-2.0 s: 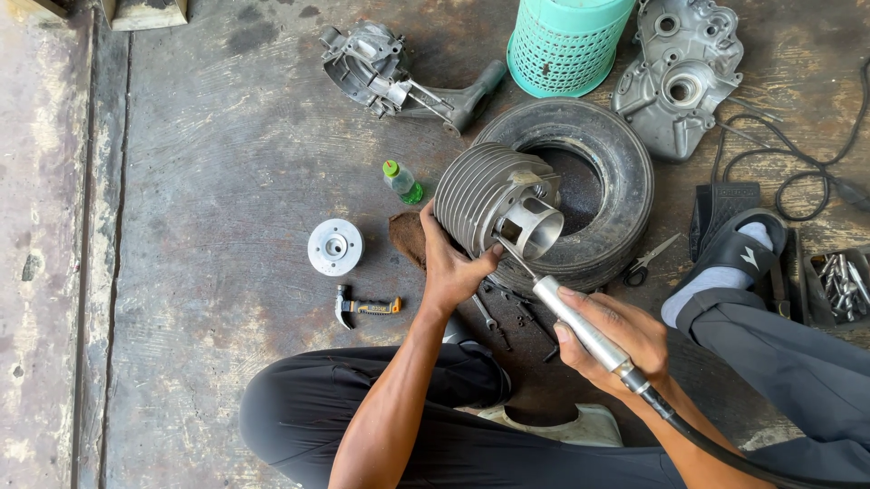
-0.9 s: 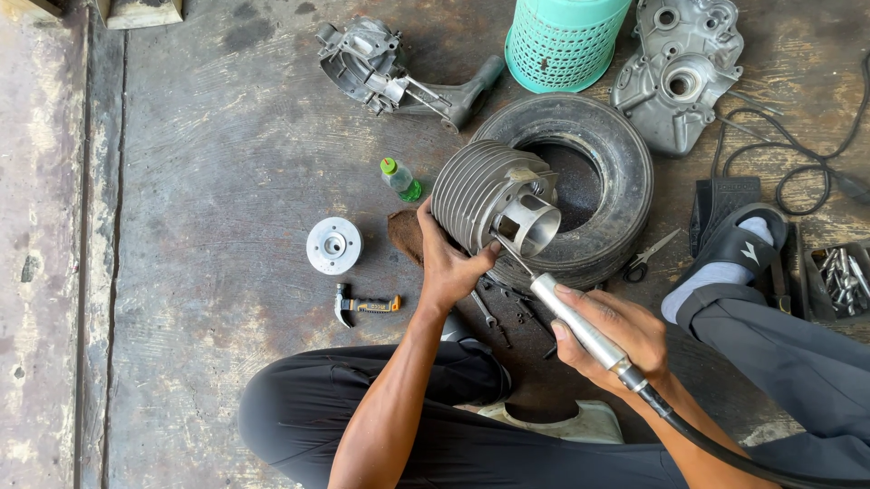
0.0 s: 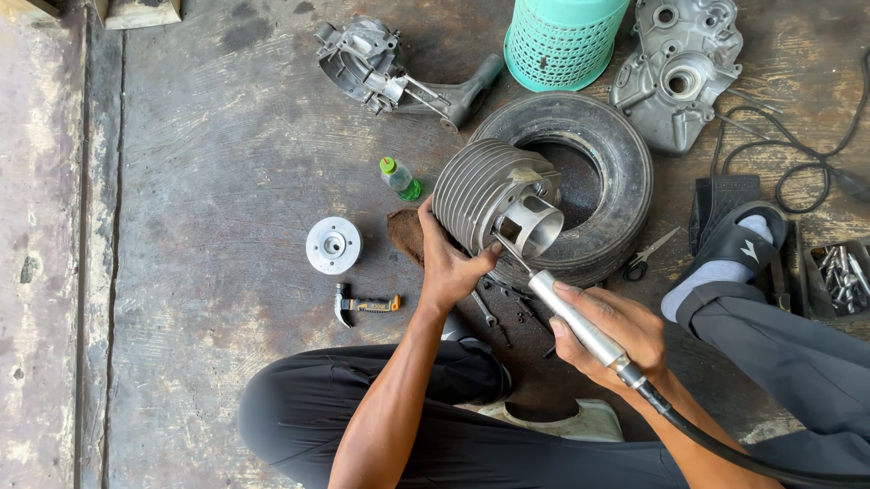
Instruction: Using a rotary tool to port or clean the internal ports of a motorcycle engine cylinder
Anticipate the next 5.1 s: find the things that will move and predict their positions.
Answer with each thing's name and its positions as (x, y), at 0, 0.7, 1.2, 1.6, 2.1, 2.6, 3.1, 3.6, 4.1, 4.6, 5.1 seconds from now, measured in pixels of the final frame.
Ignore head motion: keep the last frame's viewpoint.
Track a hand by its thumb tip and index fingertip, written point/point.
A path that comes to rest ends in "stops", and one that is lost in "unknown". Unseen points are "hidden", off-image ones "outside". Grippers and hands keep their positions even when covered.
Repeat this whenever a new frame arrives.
silver rotary tool with flexible shaft: (576, 319) (606, 359) (609, 363) (608, 362) (600, 353) (596, 351) (592, 351) (587, 351) (584, 350) (649, 375) (647, 352)
right hand: (561, 323)/(560, 290) (583, 354)/(591, 322) (585, 356)/(593, 326) (585, 357)/(592, 324) (580, 348)/(587, 316) (575, 344)/(583, 312) (572, 346)/(580, 314) (567, 345)/(575, 316) (563, 342)/(573, 313) (626, 367)/(645, 338) (621, 345)/(647, 317)

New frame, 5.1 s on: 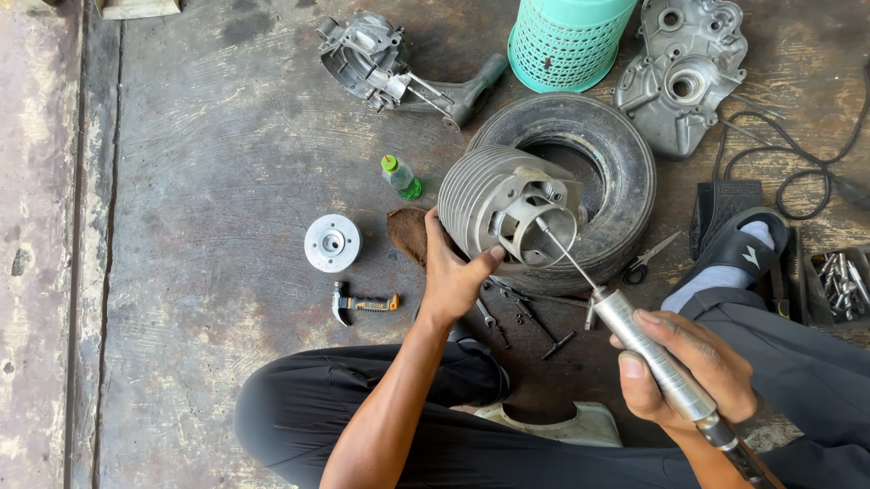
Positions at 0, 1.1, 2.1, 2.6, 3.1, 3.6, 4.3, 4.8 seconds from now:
finned metal engine cylinder: (508, 205) (513, 215) (554, 279) (550, 277) (545, 270) (540, 272) (552, 272) (592, 252)
silver rotary tool with flexible shaft: (652, 355) (650, 324) (661, 251) (638, 249) (625, 240) (615, 221) (625, 225) (693, 236)
left hand: (495, 254)/(456, 201) (490, 235)/(473, 224) (501, 288)/(514, 238) (539, 280)/(504, 246) (532, 270)/(496, 242) (521, 297)/(507, 227) (535, 277)/(519, 199) (589, 353)/(514, 230)
right hand: (626, 347)/(652, 319) (627, 320)/(649, 288) (635, 257)/(662, 220) (619, 249)/(636, 223) (607, 240)/(623, 215) (589, 229)/(593, 210) (586, 278)/(615, 212) (643, 259)/(688, 216)

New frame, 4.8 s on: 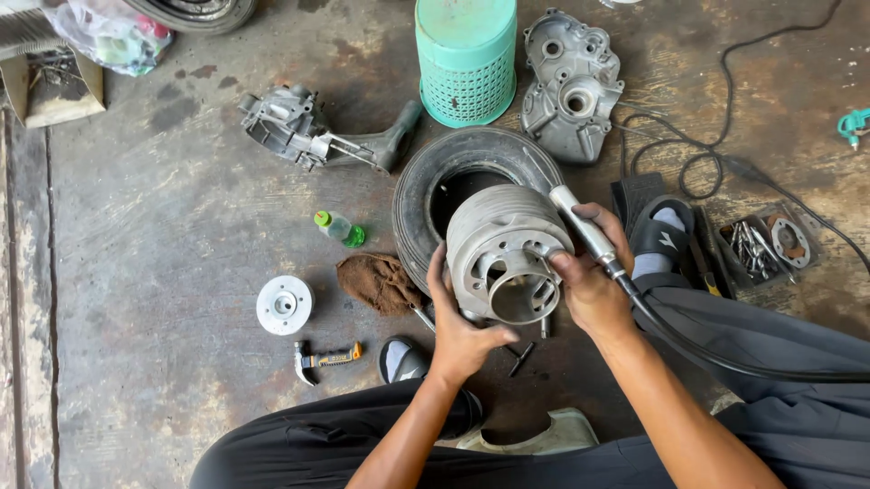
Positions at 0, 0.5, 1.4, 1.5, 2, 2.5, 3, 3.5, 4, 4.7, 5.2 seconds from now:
finned metal engine cylinder: (507, 254) (522, 238) (491, 244) (491, 241) (492, 247) (448, 240) (404, 218) (385, 220) stops
silver rotary tool with flexible shaft: (583, 224) (605, 232) (581, 220) (581, 220) (574, 231) (619, 229) (666, 269) (599, 345) (567, 350) (535, 322) (548, 326)
left hand: (520, 345)/(442, 247) (548, 292)/(499, 253) (518, 302)/(496, 270) (512, 302)/(492, 276) (553, 310)/(521, 271) (498, 300)/(459, 246) (427, 282)/(380, 219) (412, 279)/(373, 229) (412, 272)/(374, 231) (416, 269)/(387, 234) (413, 273)/(375, 227)
right hand: (546, 251)/(578, 208) (577, 246)/(599, 217) (547, 272)/(573, 204) (546, 270)/(572, 203) (548, 269)/(567, 213) (600, 234)/(620, 209) (647, 275)/(666, 240) (579, 352)/(582, 309) (547, 358)/(549, 317) (517, 333)/(519, 294) (538, 330)/(540, 298)

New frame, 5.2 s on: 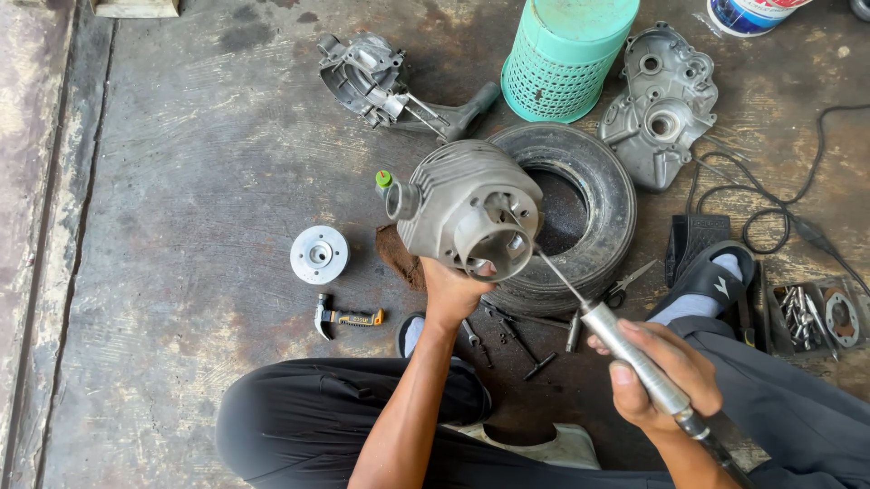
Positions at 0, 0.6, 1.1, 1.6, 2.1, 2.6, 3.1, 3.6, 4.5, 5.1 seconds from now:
silver rotary tool with flexible shaft: (633, 357) (657, 362) (657, 361) (658, 345) (656, 341) (644, 351) (625, 352) (620, 354) stops
left hand: (496, 268)/(454, 210) (497, 268)/(452, 212) (494, 267)/(452, 211) (489, 257)/(446, 205) (481, 248)/(448, 207) (489, 258)/(449, 208) (498, 260)/(455, 216) (503, 264)/(463, 222) (505, 270)/(470, 224) (506, 272)/(474, 229)
right hand: (621, 359)/(629, 326) (638, 363)/(646, 328) (636, 362)/(649, 327) (639, 348)/(650, 310) (637, 343)/(650, 306) (622, 356)/(635, 317) (600, 354)/(612, 316) (599, 356)/(608, 322) stops

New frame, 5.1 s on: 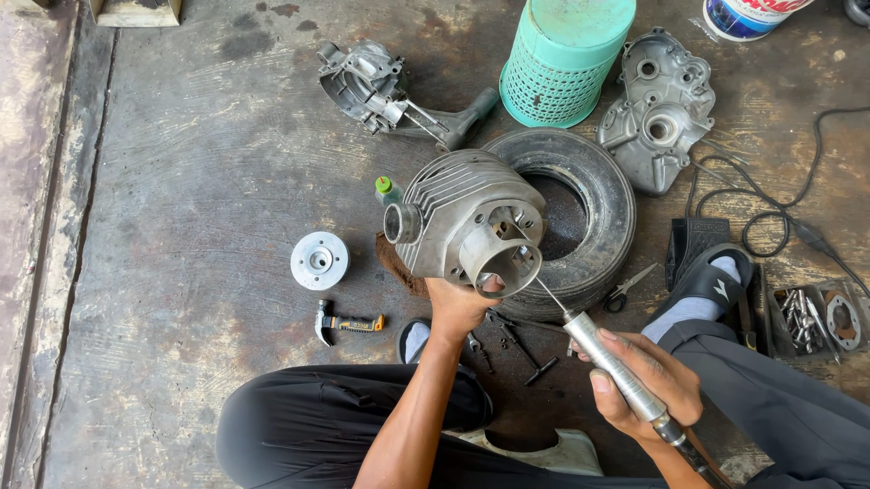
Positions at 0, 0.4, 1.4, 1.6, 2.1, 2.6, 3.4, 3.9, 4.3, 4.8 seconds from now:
finned metal engine cylinder: (466, 220) (467, 221) (488, 248) (485, 244) (498, 243) (504, 241) (508, 241) (509, 240) (506, 249) (510, 249)
silver rotary tool with flexible shaft: (614, 367) (616, 368) (658, 336) (654, 332) (648, 317) (633, 312) (637, 309) (643, 300) (639, 293) (643, 285)
left hand: (501, 279)/(469, 233) (503, 279)/(471, 234) (483, 279)/(454, 239) (476, 274)/(454, 232) (483, 271)/(442, 218) (489, 271)/(478, 226) (489, 271)/(482, 226) (494, 272)/(483, 226) (501, 280)/(477, 242) (501, 281)/(480, 242)
right hand: (590, 369)/(603, 336) (592, 370)/(604, 336) (641, 338)/(647, 309) (636, 335)/(640, 308) (626, 323)/(636, 294) (615, 319)/(620, 288) (616, 315)/(623, 285) (626, 306)/(631, 285) (622, 315)/(638, 279) (625, 288)/(642, 269)

